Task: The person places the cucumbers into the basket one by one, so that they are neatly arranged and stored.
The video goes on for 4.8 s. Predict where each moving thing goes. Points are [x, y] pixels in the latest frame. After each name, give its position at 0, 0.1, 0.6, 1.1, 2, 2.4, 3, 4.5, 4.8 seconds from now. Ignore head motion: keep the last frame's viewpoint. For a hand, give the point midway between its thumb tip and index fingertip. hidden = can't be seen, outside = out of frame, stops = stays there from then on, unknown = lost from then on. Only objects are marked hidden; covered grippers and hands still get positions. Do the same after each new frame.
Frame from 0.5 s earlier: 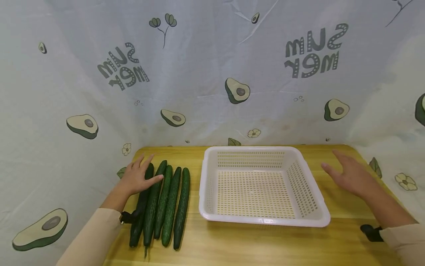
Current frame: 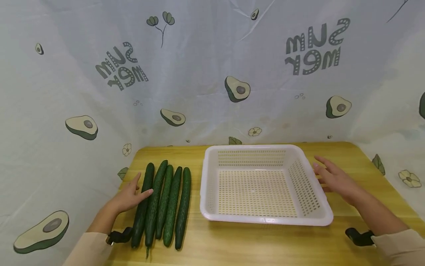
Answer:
thick dark green cucumber: [143, 205] [143, 205] [144, 204] [144, 204] [142, 195] [147, 185] [167, 175] [233, 167] [239, 166]
left hand: [152, 183] [151, 186] [151, 196] [151, 198] [146, 190] [150, 180] [171, 174] [232, 168] [240, 167]
right hand: [324, 161] [322, 163] [314, 163] [314, 165] [313, 164] [311, 164] [310, 166] stops

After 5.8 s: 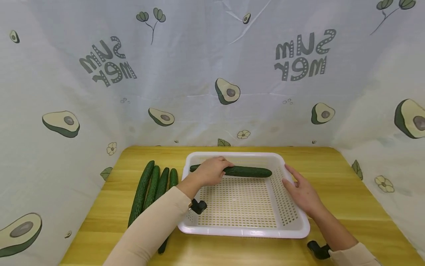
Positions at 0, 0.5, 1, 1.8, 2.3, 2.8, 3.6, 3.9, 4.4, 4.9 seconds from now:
long cucumber with stem: [138, 201] [138, 201] [138, 201] [138, 201] [138, 201] [138, 201] [138, 201] [146, 208] [145, 207] [141, 207]
left hand: [238, 170] [237, 172] [234, 174] [234, 172] [237, 167] [224, 163] [150, 180] [147, 194] [148, 202] [144, 203]

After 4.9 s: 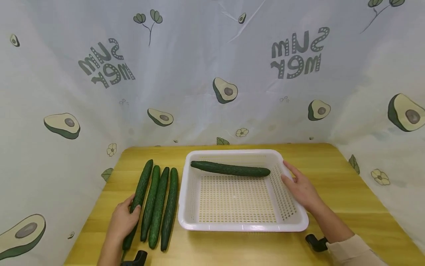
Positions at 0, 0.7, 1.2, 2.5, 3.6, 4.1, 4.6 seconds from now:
long cucumber with stem: [137, 204] [136, 201] [134, 199] [154, 189] [193, 175] [208, 177] [217, 178]
left hand: [143, 201] [143, 200] [140, 201] [157, 193] [192, 184] [206, 184] [214, 183]

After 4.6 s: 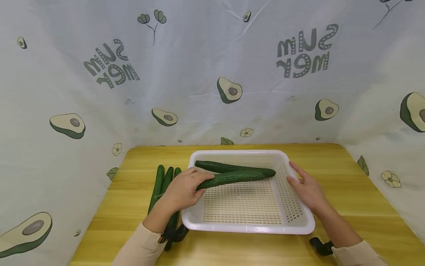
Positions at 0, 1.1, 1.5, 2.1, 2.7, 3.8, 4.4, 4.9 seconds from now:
long cucumber with stem: [220, 180] [228, 180] [234, 177] stops
left hand: [218, 184] [233, 181] [240, 178] [239, 182] [239, 180] [236, 170] [186, 163] [161, 199]

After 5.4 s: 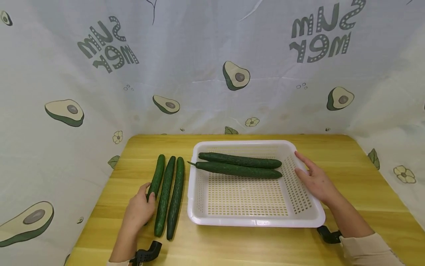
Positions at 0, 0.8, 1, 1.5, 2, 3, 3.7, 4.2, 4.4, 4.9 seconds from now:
slim green cucumber: [153, 190] [146, 177] [149, 173] [162, 163] [197, 168] [244, 183] [245, 184] [244, 181] [244, 181] [247, 188]
left hand: [157, 189] [150, 182] [153, 179] [163, 174] [193, 179] [243, 187] [252, 188] [247, 182] [245, 181] [243, 178]

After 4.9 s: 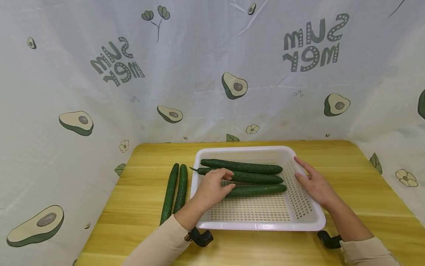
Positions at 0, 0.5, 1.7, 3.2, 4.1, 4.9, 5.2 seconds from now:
tapered bumpy green cucumber: [168, 201] [168, 201] [168, 201] [155, 202] [149, 196] [164, 184] [173, 183]
left hand: [242, 182] [240, 182] [175, 201] [161, 207] [156, 201] [168, 198] [176, 198]

